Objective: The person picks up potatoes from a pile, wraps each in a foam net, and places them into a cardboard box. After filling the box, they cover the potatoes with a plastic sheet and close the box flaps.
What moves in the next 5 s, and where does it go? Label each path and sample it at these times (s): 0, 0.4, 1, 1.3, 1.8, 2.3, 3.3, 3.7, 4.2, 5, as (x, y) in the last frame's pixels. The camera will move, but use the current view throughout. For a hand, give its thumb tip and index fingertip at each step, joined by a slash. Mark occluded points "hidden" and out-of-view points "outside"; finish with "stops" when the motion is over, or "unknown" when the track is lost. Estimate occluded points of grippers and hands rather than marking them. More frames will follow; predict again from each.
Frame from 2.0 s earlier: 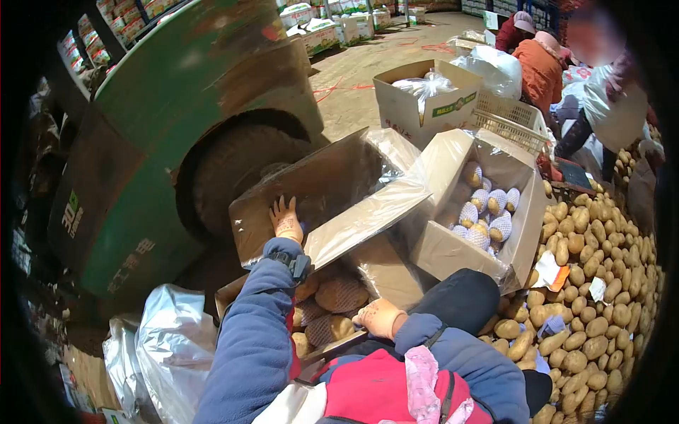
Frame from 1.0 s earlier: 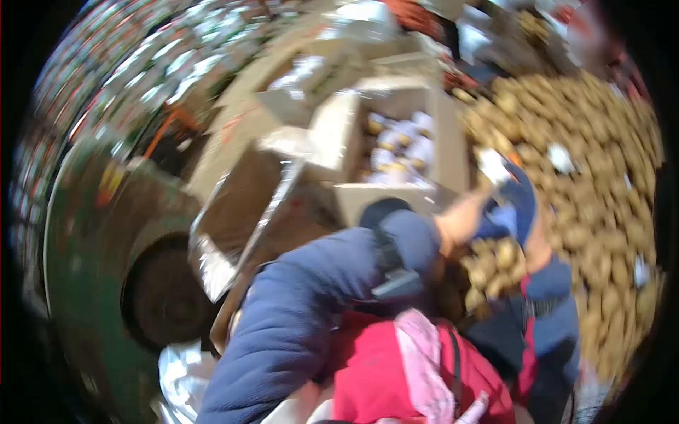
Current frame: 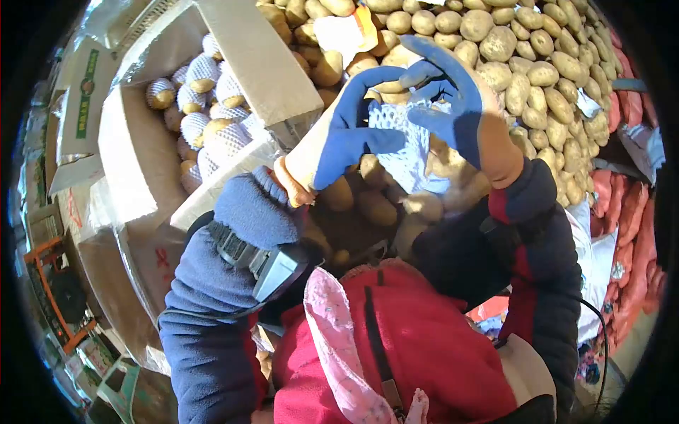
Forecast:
white foam net: (408, 146) (442, 171) (343, 86) (385, 103) (393, 83) (316, 68) (199, 94) stops
yellow potato: hidden hidden hidden (418, 134) (408, 125) (309, 90) (201, 103) stops
white foam net: hidden hidden hidden hidden hidden hidden (443, 177) (427, 167) (414, 166) (355, 79)
left hand: (408, 137)/(403, 83) (429, 187)/(424, 157) (341, 92)/(351, 79) (413, 157)/(404, 89) (375, 133)/(404, 100) (289, 72)/(283, 55) (314, 86)/(324, 63) (352, 93)/(354, 74) (409, 153)/(412, 123) (356, 89)/(355, 71)
right hand: (417, 115)/(410, 50) (467, 141)/(461, 89) (454, 151)/(449, 132) (448, 125)/(425, 128) (404, 125)/(393, 103) (398, 164)/(384, 145) (447, 164)/(445, 162) (424, 163)/(424, 157) (431, 152)/(429, 133) (426, 178)/(418, 161)

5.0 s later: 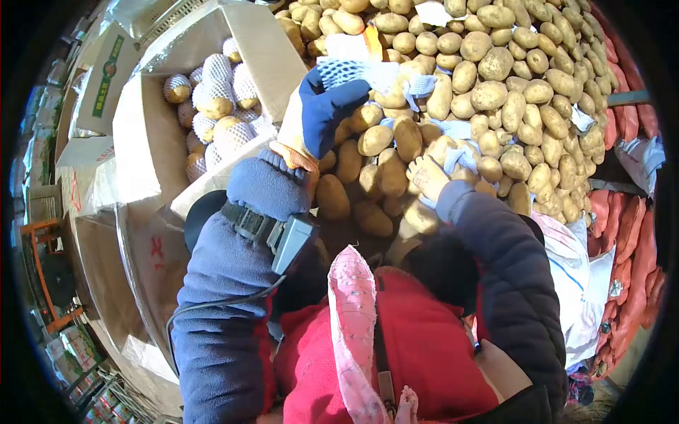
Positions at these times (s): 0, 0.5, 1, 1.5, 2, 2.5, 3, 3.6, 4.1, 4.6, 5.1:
white foam net: (355, 74) (398, 111) (403, 89) (242, 53) (259, 118) (256, 118) stops
yellow potato: hidden (412, 153) (401, 127) (235, 69) (260, 125) stops
white foam net: hidden hidden hidden hidden hidden (451, 163) (400, 136) (403, 143) (410, 119) (370, 85) (401, 83)
left hand: (357, 85)/(357, 72) (401, 143)/(401, 102) (373, 100)/(408, 102) (250, 75)/(225, 50) (243, 115)/(246, 113) (300, 66)/(311, 63) (404, 149)/(393, 87) (405, 137)/(401, 130) (395, 115)/(388, 113) (378, 99)/(372, 83) (381, 103)/(390, 89)
right hand: (423, 190)/(415, 174) (424, 160)/(416, 148) (428, 126)/(420, 103) (402, 146)/(394, 133) (428, 155)/(418, 138) (456, 152)/(461, 146) (421, 141)/(418, 101) (417, 126)/(419, 113) (448, 106)/(438, 105) (438, 156)/(430, 142) (431, 135)/(423, 118)

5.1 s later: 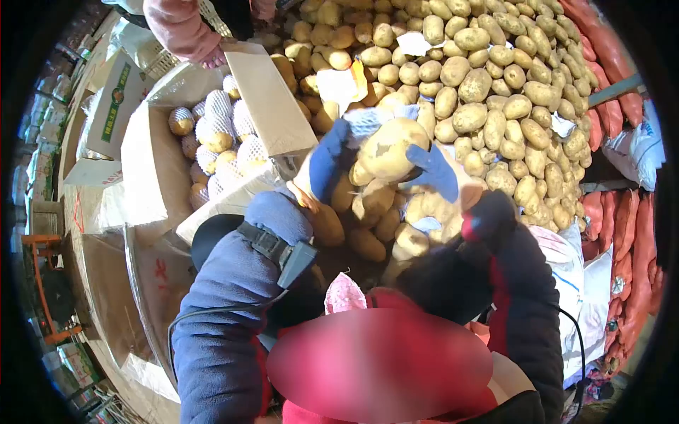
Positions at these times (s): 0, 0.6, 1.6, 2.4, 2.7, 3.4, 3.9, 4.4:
white foam net: (377, 117) (372, 124) (189, 136) (185, 141) stops
yellow potato: (392, 148) (390, 157) (185, 145) stops
white foam net: hidden hidden hidden (389, 156) (368, 155) (334, 94) (369, 120) (380, 127)
large yellow potato: hidden hidden hidden hidden hidden (368, 204) (387, 162) (385, 169)
left hand: (360, 135)/(369, 122) (353, 160)/(374, 123) (172, 142)/(172, 142) (382, 165)/(377, 117) (351, 147)/(358, 116) (332, 110)/(334, 95) (384, 186)/(390, 113) (359, 149)/(392, 137)
right hand: (405, 160)/(401, 145) (417, 105)/(391, 111) (448, 138)/(444, 127) (385, 152)/(378, 138) (377, 150)/(376, 135) (377, 194)/(363, 187) (413, 164)/(403, 116) (399, 166)/(389, 136)

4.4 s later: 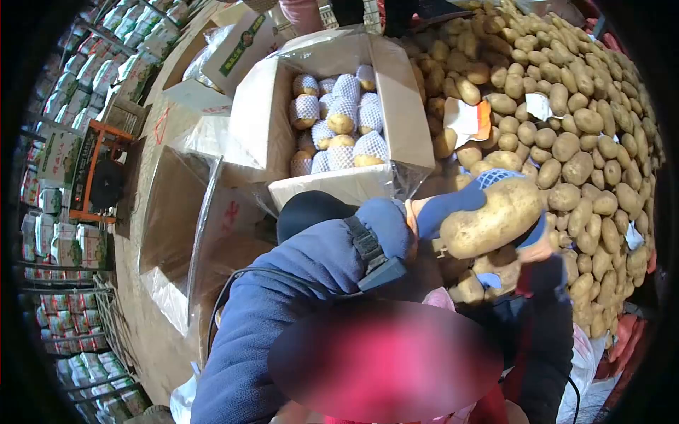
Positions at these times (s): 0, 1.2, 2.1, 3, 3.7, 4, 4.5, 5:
white foam net: (499, 178) hidden (302, 134) stops
large yellow potato: (490, 217) hidden (301, 147) stops
white foam net: hidden (529, 219) (487, 202) (462, 136) (489, 156) (503, 154) (370, 68) (324, 74)
large yellow potato: hidden hidden hidden hidden (500, 192) (494, 182) (365, 76) (322, 77)
left hand: (487, 194)/(511, 194) (422, 97)/(431, 85) (485, 199)/(491, 169) (465, 149)/(463, 141) (488, 199)/(502, 177) (480, 171)/(497, 164) (370, 75)/(348, 60) (311, 83)/(309, 75)
right hand: (500, 220)/(501, 188) (537, 197)/(537, 192) (502, 194)/(497, 182) (491, 230)/(496, 220) (518, 193)/(517, 172) (524, 179)/(522, 162) (497, 211)/(495, 192) (504, 209)/(499, 198)

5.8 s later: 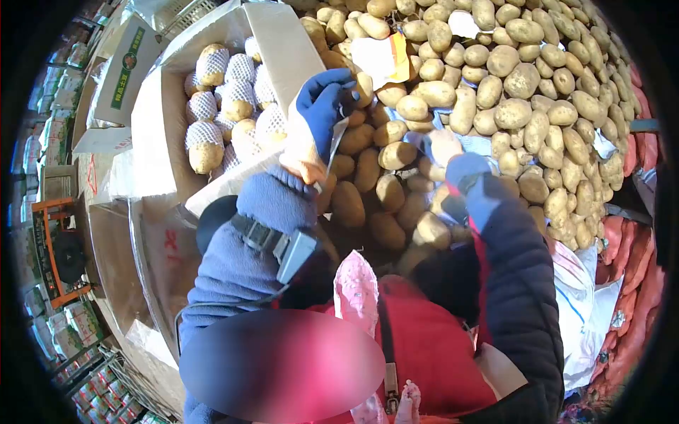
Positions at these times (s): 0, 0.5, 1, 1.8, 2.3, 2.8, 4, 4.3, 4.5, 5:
white foam net: (420, 141) (414, 175) (400, 117) (361, 101) (377, 106) (407, 93) (251, 63) stops
oblong yellow potato: hidden hidden hidden (390, 122) (394, 133) (394, 124) (252, 69) stops
white foam net: hidden hidden hidden hidden hidden hidden hidden (421, 150) (412, 158) (425, 109)
left hand: (341, 89)/(349, 76) (406, 152)/(406, 140) (407, 131)/(415, 123) (390, 133)/(380, 86) (371, 120)/(405, 126) (364, 116)/(392, 110) (325, 68)/(335, 54) (399, 130)/(396, 88) (403, 139)/(401, 107) (392, 111)/(397, 113)
right hand: (427, 146)/(428, 140) (420, 143)/(418, 131) (445, 175)/(450, 171) (408, 136)/(404, 126) (461, 117)/(465, 88) (437, 105)/(425, 102) (418, 140)/(416, 132) (420, 133)/(414, 113) (419, 142)/(418, 128) (423, 111)/(417, 103)

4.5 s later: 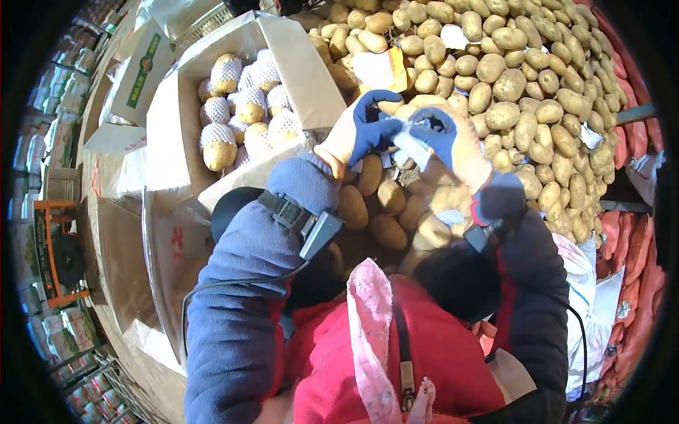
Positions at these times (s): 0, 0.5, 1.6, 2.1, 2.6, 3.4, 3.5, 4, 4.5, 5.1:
white foam net: (412, 143) (423, 100) (395, 86) (403, 90) (366, 87) (242, 146) stops
yellow potato: hidden hidden (418, 111) (424, 115) (355, 94) (244, 150) stops
white foam net: hidden hidden hidden hidden hidden hidden hidden (392, 118) (413, 137) (393, 88)
left hand: (403, 128)/(400, 104) (393, 100)/(398, 104) (422, 137)/(420, 80) (415, 131)/(419, 92) (361, 100)/(347, 73) (333, 54)/(342, 41) (338, 57)/(346, 47) (364, 87)/(359, 66) (400, 131)/(399, 100) (395, 97)/(398, 97)
right hand: (416, 131)/(415, 120) (419, 108)/(414, 102) (439, 107)/(426, 101) (440, 108)/(433, 88) (416, 131)/(410, 118) (404, 168)/(394, 165) (376, 173)/(368, 171) (396, 120)/(385, 103) (414, 135)/(414, 118) (410, 190)/(410, 187)

